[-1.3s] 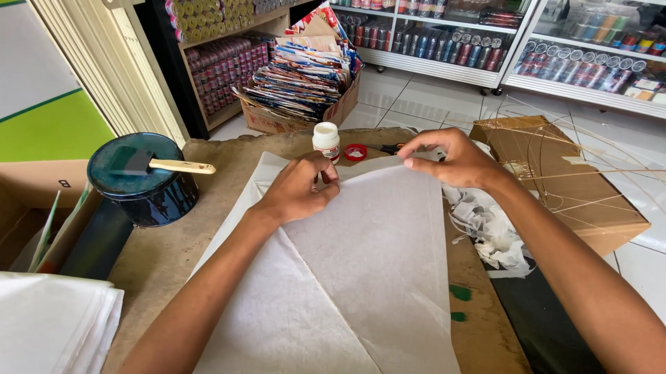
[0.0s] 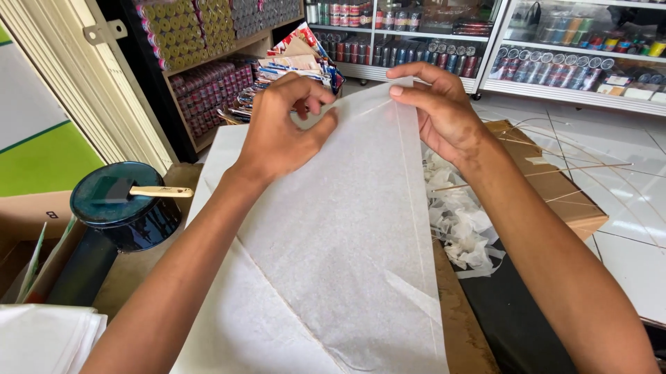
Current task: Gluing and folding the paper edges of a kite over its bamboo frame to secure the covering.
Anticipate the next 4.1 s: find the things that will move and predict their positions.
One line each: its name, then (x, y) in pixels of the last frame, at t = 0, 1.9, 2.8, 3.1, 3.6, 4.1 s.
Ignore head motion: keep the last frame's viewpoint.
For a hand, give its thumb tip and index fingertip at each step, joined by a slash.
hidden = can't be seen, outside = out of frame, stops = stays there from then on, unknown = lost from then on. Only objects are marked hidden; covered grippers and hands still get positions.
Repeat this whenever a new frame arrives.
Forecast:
white paper kite with bamboo frame: (312, 260) (236, 165) (241, 273) (234, 285) (230, 292) (228, 289)
left hand: (332, 113)/(333, 109) (215, 4)/(211, 9) outside outside outside outside/(107, 2)

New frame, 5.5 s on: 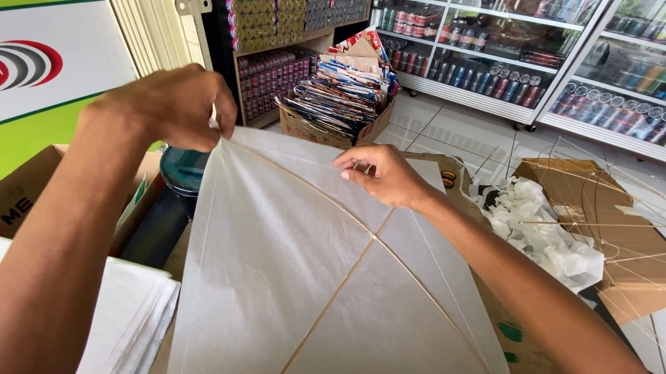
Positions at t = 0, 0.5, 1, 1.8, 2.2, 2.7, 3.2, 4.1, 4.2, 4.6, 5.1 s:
white paper kite with bamboo frame: (333, 291) (341, 293) (345, 298) (340, 316) (348, 318) (348, 327) (354, 323) (364, 313) (364, 315) (352, 318) (346, 309)
left hand: (200, 136)/(224, 143) (228, 174)/(244, 176) (317, 207)/(324, 202) (305, 221)/(307, 221) (303, 229)/(300, 230) (305, 229)/(307, 224) (306, 233)/(309, 233) (328, 223)/(330, 221) (326, 223)/(323, 224) (305, 221)/(301, 224) (298, 223)/(291, 215)
right hand: (342, 173)/(333, 166) (338, 193)/(330, 190) (338, 205)/(332, 201) (382, 227)/(379, 218) (379, 225)/(373, 219) (374, 238)/(368, 228) (388, 235)/(378, 223) (360, 223)/(355, 215) (368, 225)/(363, 215) (400, 232)/(392, 221) (403, 247)/(396, 230)

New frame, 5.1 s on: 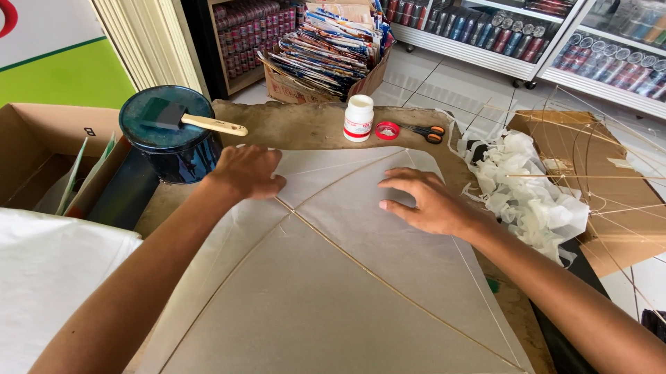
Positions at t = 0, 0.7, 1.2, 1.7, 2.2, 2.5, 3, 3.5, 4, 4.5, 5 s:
left hand: (278, 181)/(272, 173) (360, 218)/(361, 184) (360, 224)/(355, 187) (370, 218)/(354, 185) (383, 207)/(367, 185) (375, 200)/(369, 180) (370, 196)/(372, 175) (372, 195)/(371, 174) (379, 206)/(375, 177) (382, 211)/(379, 176) (383, 212)/(378, 176)
right hand: (385, 202)/(379, 185) (380, 216)/(373, 192) (394, 222)/(384, 201) (398, 268)/(388, 212) (399, 280)/(387, 212) (397, 280)/(386, 216) (397, 291)/(382, 214) (397, 265)/(388, 211) (395, 266)/(386, 211) (393, 270)/(384, 214) (395, 264)/(382, 209)

